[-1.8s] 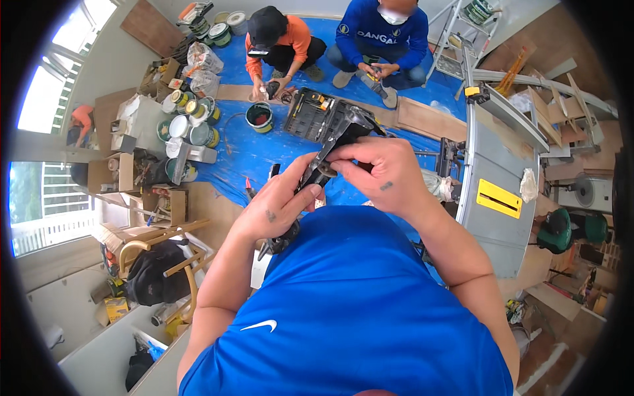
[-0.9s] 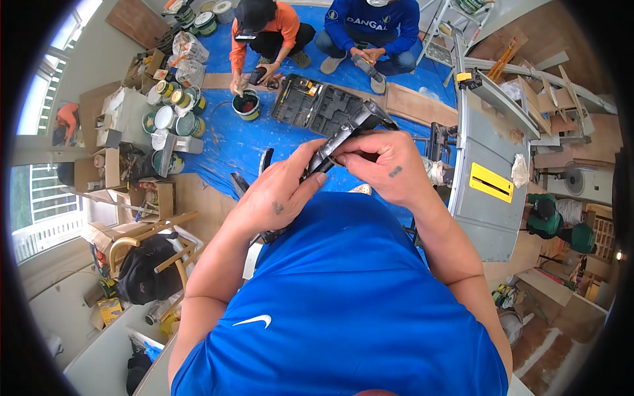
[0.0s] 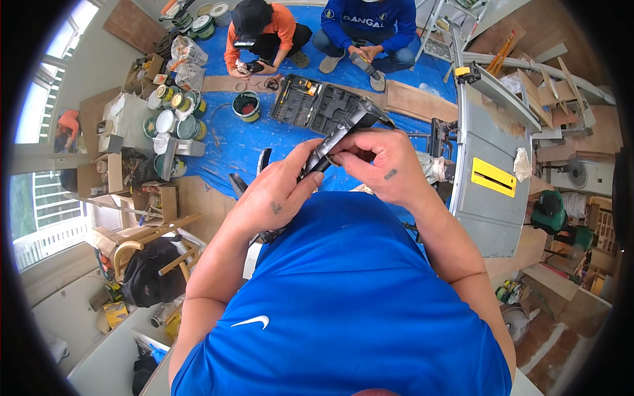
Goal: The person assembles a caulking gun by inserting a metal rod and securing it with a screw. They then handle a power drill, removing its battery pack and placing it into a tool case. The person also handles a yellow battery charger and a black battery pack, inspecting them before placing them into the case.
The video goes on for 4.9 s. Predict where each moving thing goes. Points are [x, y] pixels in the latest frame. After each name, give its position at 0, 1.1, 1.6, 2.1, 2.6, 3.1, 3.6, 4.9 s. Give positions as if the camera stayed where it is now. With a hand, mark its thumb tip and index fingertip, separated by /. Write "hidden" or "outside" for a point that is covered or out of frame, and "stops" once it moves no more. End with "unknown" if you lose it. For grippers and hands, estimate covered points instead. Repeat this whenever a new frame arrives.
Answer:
black caulking gun: [315, 161] [317, 157] [319, 160] [318, 164] [317, 169] [316, 172] [315, 172] [320, 176]
left hand: [315, 176]/[319, 142] [316, 173]/[320, 143] [318, 175]/[321, 143] [315, 179]/[321, 143] [318, 188]/[324, 152] [316, 190]/[322, 152] [315, 192]/[320, 152] [323, 194]/[331, 153]
right hand: [341, 156]/[333, 149] [342, 157]/[333, 149] [339, 158]/[335, 150] [339, 162]/[334, 154] [339, 171]/[337, 163] [340, 172]/[334, 162] [338, 172]/[336, 165] [350, 174]/[340, 166]

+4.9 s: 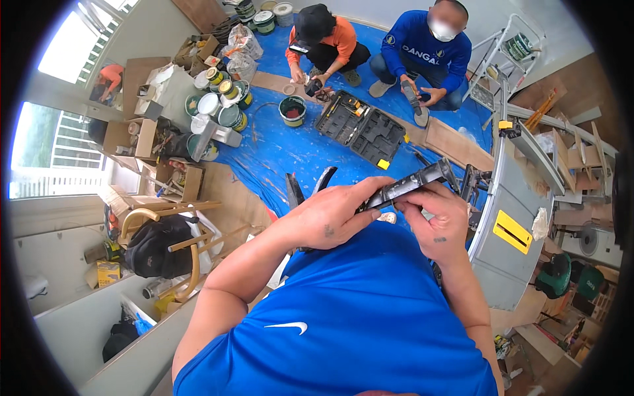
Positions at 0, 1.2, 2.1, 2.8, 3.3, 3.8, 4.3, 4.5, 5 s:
right hand: [403, 204]/[398, 194] [396, 210]/[399, 201] [399, 207]/[400, 198] [395, 197]/[398, 190] [395, 194]/[396, 187] [400, 189]/[403, 184] [400, 191]/[403, 186] [398, 196]/[401, 190] [399, 203]/[400, 195]

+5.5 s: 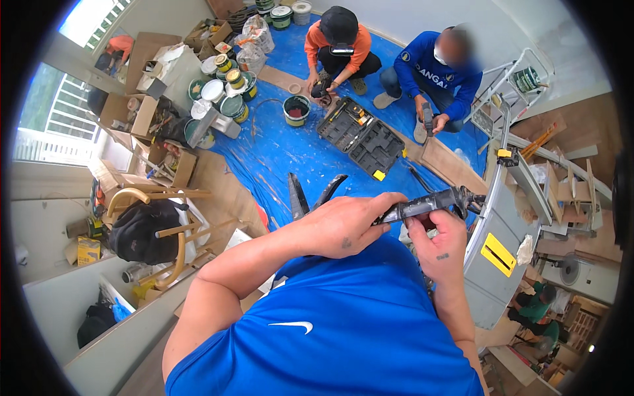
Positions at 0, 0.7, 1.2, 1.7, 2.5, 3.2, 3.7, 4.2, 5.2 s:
black caulking gun: [392, 214] [394, 217] [397, 216] [397, 213] [398, 213] [427, 214] [483, 231] [532, 250] [481, 294]
left hand: [383, 230]/[401, 198] [383, 235]/[403, 203] [386, 232]/[404, 200] [387, 229]/[406, 197] [388, 228]/[408, 197] [413, 227]/[436, 204] [474, 233]/[497, 223] [524, 257]/[526, 245] [353, 172]/[338, 168]
right hand: [408, 218]/[410, 211] [410, 225]/[410, 219] [411, 223]/[411, 216] [410, 218]/[411, 215] [412, 219]/[410, 216] [429, 226]/[427, 229] [483, 237]/[475, 244] [513, 267]/[510, 253] [477, 295]/[475, 292]

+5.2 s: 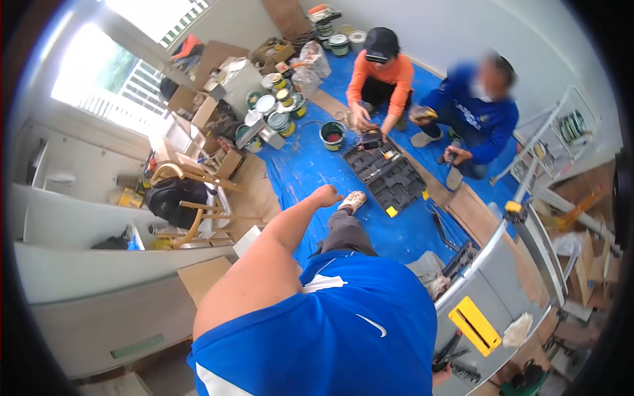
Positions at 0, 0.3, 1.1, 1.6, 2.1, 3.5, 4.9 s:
black battery charger with cord: [371, 138] [371, 138] [371, 138] [376, 137] [377, 125] [326, 147] [358, 133]
yellow and black battery pack: [423, 115] [423, 115] [423, 115] [423, 115] [423, 115] [423, 115] [439, 166]
left hand: [342, 198]/[333, 193] [337, 172]/[330, 174] [356, 143]/[353, 154] [370, 142]/[370, 156] [375, 143]/[372, 146] [314, 149]/[324, 162] [353, 129]/[366, 144]
right hand: [449, 365]/[448, 361] [456, 368]/[450, 373] [410, 189]/[423, 183] [393, 162]/[400, 169] [403, 156]/[411, 169] [431, 159]/[431, 163] [423, 171]/[456, 153]

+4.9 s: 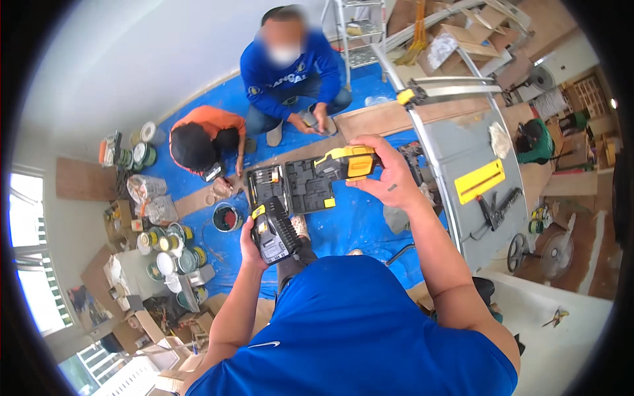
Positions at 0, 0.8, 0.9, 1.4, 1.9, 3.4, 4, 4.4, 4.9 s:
black battery charger with cord: [274, 231] [345, 246] [344, 245] [355, 270] [386, 297] [329, 287] [335, 286] [350, 291] [356, 308]
yellow and black battery pack: [352, 162] [477, 282] [473, 290] [440, 330] [455, 340] [418, 299] [417, 295] [409, 307] [409, 307]
left hand: [250, 216]/[272, 211] [319, 226]/[343, 222] [320, 222]/[344, 219] [338, 238]/[360, 246] [377, 269]/[395, 274] [288, 257]/[333, 259] [303, 267]/[339, 261] [324, 260]/[359, 265] [334, 277]/[370, 281]
right hand: [349, 184]/[355, 140] [494, 269]/[486, 240] [491, 277]/[485, 246] [464, 314]/[452, 277] [476, 325]/[465, 293] [424, 294]/[444, 257] [445, 274]/[425, 261] [440, 280]/[416, 267] [436, 280]/[413, 269]

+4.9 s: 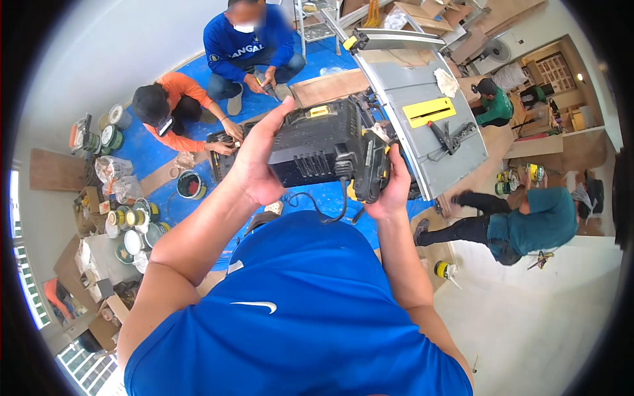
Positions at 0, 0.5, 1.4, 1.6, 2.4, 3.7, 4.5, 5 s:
black battery charger with cord: [314, 144] [315, 142] [305, 145] [308, 146] [304, 144] [307, 145] [308, 170] [226, 168]
yellow and black battery pack: [372, 167] [387, 149] [409, 126] [427, 133] [465, 150] [399, 165] [383, 181] [312, 169]
left hand: [289, 100]/[323, 114] [288, 99]/[323, 116] [280, 101]/[304, 109] [280, 99]/[304, 108] [275, 103]/[292, 105] [279, 106]/[293, 106] [277, 151]/[265, 134] [186, 168]/[212, 154]
right hand: [394, 146]/[368, 136] [411, 147]/[396, 129] [430, 126]/[405, 112] [439, 132]/[414, 111] [455, 134]/[442, 99] [413, 177]/[418, 129] [391, 186]/[391, 142] [329, 138]/[297, 130]

